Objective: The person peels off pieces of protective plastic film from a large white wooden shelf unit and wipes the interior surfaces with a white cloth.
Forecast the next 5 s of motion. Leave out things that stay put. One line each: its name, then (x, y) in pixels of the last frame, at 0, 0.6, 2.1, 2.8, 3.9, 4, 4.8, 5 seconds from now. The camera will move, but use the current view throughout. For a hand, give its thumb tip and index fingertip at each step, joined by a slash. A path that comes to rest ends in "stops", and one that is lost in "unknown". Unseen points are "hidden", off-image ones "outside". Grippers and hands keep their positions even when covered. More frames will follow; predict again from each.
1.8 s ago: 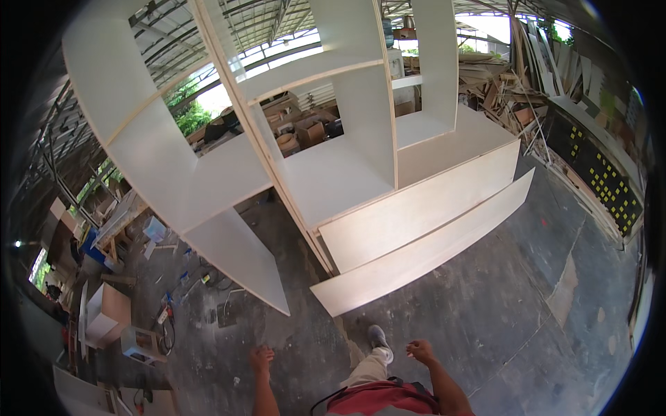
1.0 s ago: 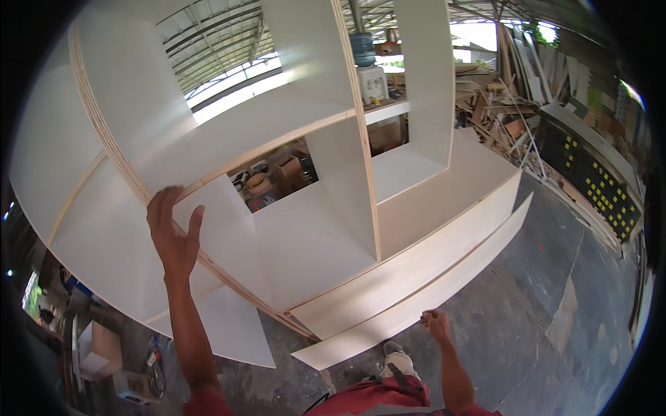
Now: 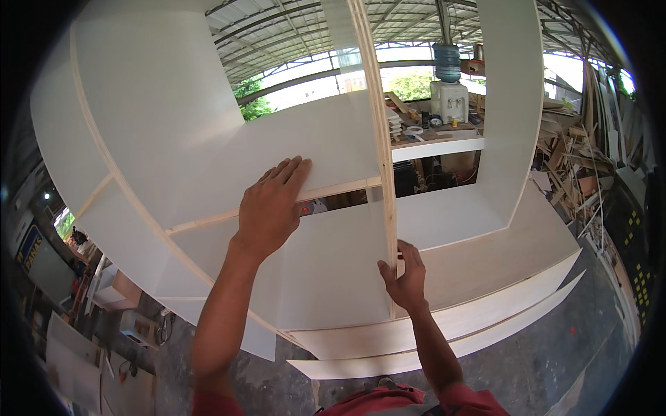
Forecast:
left hand: (291, 199)/(305, 164) (306, 197)/(307, 166) (356, 127)/(359, 122) (357, 127)/(356, 127) (355, 125)/(356, 124) stops
right hand: (383, 263)/(395, 241) (387, 236)/(389, 222) (389, 241)/(392, 225) (387, 247)/(392, 220) (388, 243)/(388, 228) (388, 243)/(388, 228) (388, 243)/(388, 227) (388, 246)/(392, 217)

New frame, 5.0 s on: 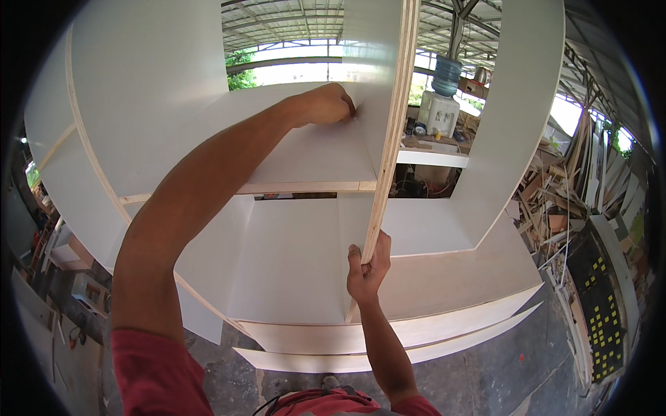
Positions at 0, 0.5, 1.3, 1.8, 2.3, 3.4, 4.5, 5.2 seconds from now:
left hand: (347, 121)/(353, 115) (350, 124)/(353, 119) (344, 119)/(354, 116) (330, 115)/(343, 123) (231, 123)/(228, 121) (153, 209)/(140, 188) (155, 209)/(136, 195) (154, 209)/(134, 196)
right hand: (357, 251)/(367, 222) (358, 247)/(361, 232) (356, 246)/(361, 231) (359, 247)/(364, 231) (361, 246)/(368, 232) (220, 153)/(217, 158) (163, 167)/(166, 164) (157, 165)/(167, 161)

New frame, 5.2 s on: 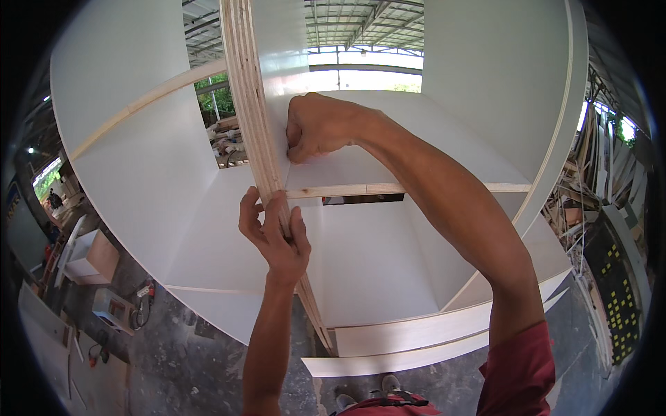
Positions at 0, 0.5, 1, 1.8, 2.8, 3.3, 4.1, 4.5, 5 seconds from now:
translucent plastic film strip: hidden hidden (292, 158) (431, 113) (573, 122) (595, 302) (309, 386) (298, 405) outside
left hand: (292, 210)/(274, 193) (292, 206)/(274, 189) (292, 205)/(275, 187) (290, 204)/(273, 185) (411, 171)/(412, 154) (444, 205)/(445, 178) (289, 390)/(286, 382) (281, 410)/(278, 406) (279, 408)/(277, 404)
right hand: (302, 158)/(309, 155) (302, 156)/(307, 154) (305, 150)/(319, 151) (445, 41)/(441, 50) unknown

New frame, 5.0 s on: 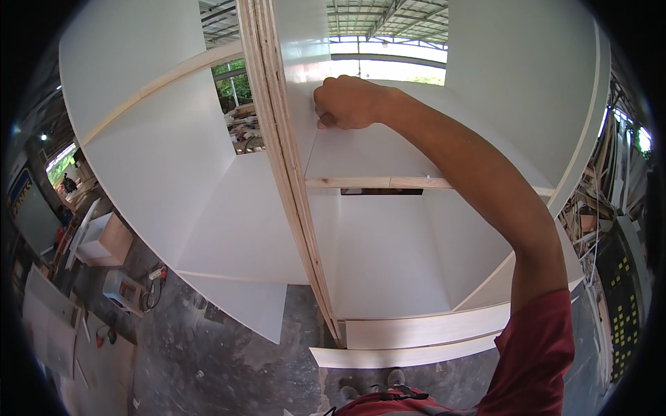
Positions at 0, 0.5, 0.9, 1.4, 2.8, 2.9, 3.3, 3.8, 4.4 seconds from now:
translucent plastic film strip: (288, 413) (301, 404) (301, 408) hidden (309, 411) (308, 410) (304, 403) (299, 413) (302, 414)
right hand: (326, 125)/(333, 114) (327, 119)/(337, 116) (326, 121)/(346, 116) (326, 119)/(347, 114) (327, 123)/(335, 116) (326, 122)/(334, 115) (326, 123)/(325, 121) (318, 123)/(318, 123) (323, 119)/(326, 121)

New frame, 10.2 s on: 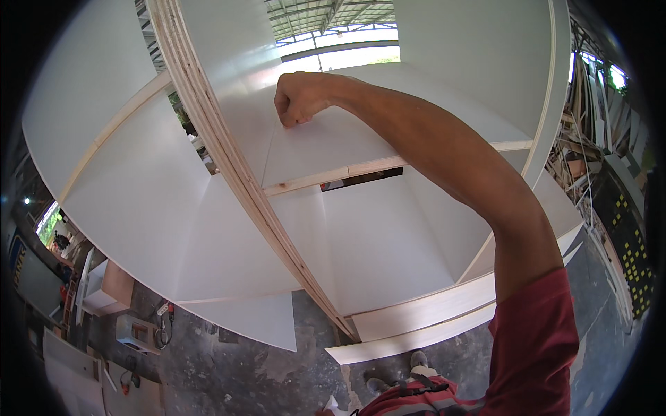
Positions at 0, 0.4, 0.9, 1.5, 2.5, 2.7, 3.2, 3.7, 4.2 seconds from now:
translucent plastic film sheet: hidden hidden hidden hidden hidden (283, 129) (294, 118) (311, 107) (358, 70)
right hand: (291, 126)/(295, 124) (293, 123)/(293, 124) (294, 122)/(304, 121) (289, 119)/(294, 121) (295, 120)/(294, 124) (291, 121)/(299, 121) (293, 112)/(304, 112) (309, 87)/(316, 80) (359, 34)/(377, 40)

